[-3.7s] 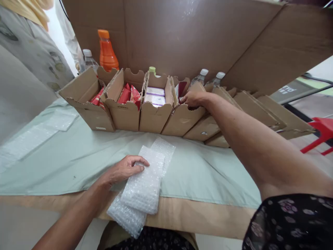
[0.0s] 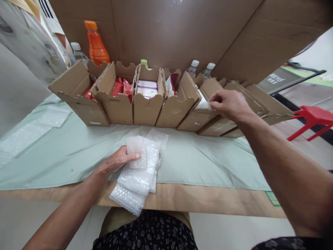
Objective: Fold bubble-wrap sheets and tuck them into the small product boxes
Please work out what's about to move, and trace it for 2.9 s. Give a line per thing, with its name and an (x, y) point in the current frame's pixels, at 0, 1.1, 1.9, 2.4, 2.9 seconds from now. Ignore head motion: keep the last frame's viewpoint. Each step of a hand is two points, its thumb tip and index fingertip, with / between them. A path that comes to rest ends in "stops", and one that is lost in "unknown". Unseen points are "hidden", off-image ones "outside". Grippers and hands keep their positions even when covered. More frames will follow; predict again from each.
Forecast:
stack of bubble-wrap sheets: (138, 172) (136, 169) (141, 172) (172, 168) (170, 171)
small bubble-wrap piece: (204, 104) (142, 149) hidden hidden hidden
left hand: (141, 156)/(142, 154) (139, 154)/(138, 154) (143, 155)/(138, 154) (175, 151)/(169, 150) (172, 154)/(168, 154)
right hand: (214, 102)/(209, 102) (137, 170)/(134, 173) (226, 135)/(220, 134) (251, 105)/(243, 100) unknown

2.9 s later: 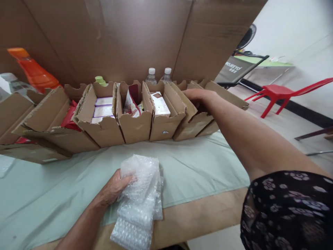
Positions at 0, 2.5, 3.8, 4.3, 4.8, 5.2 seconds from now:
stack of bubble-wrap sheets: (138, 198) (139, 199) (140, 189) (141, 192) (140, 196) (141, 198)
left hand: (137, 177)/(139, 174) (134, 174)/(139, 163) (134, 173)/(135, 167) (135, 173)/(136, 168) (134, 173)/(137, 169) (135, 175)/(138, 170)

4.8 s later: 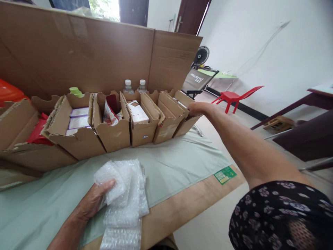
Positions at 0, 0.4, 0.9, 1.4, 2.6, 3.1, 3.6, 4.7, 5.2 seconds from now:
stack of bubble-wrap sheets: (123, 200) (123, 203) (116, 211) (105, 216) hidden outside hidden outside outside
small bubble-wrap piece: hidden (194, 108) (138, 147) (121, 171) hidden hidden hidden hidden hidden
left hand: (115, 179)/(119, 175) (115, 179)/(120, 175) (114, 181)/(119, 174) (110, 183)/(119, 171) unknown

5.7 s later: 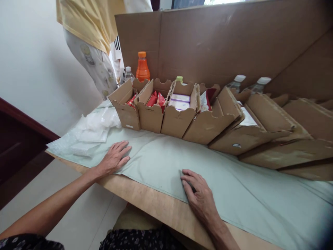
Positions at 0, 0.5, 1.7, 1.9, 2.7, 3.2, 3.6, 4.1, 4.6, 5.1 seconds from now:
left hand: (127, 156)/(131, 148) (118, 154)/(121, 146) (140, 151)/(142, 144) stops
right hand: (184, 180)/(180, 179) (184, 180)/(179, 179) (185, 177)/(181, 177) (185, 177)/(181, 177) (182, 167)/(179, 167) (177, 158)/(175, 156) (176, 158)/(173, 157) (176, 157)/(173, 154) (173, 158)/(170, 156) (174, 159)/(169, 157)

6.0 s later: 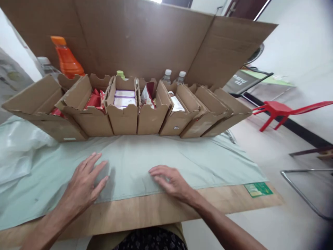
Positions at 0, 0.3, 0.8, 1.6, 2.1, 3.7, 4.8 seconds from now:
cardboard bin holding a white product box: (231, 112) (231, 112) (231, 113) (186, 139) (183, 138) (180, 142) (178, 137)
left hand: (105, 175)/(107, 163) (124, 176)/(127, 165) (126, 175)/(128, 166) (126, 175)/(127, 165) (125, 175)/(128, 165) (147, 170)/(143, 152) (149, 175)/(139, 152)
right hand: (156, 176)/(149, 177) (220, 142)/(215, 140) (239, 120)/(236, 121) (174, 119)/(179, 119) (232, 115)/(230, 114) (200, 155)/(191, 150) (186, 160)/(184, 155)

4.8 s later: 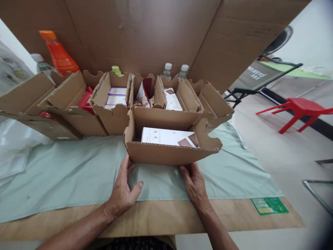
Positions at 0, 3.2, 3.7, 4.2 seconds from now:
cardboard bin holding a white product box: (171, 140) (152, 139) stops
large bubble-wrap sheet: hidden outside outside (103, 221)
left hand: (138, 180)/(128, 155) (29, 146)/(38, 140) outside (80, 212)/(84, 208)

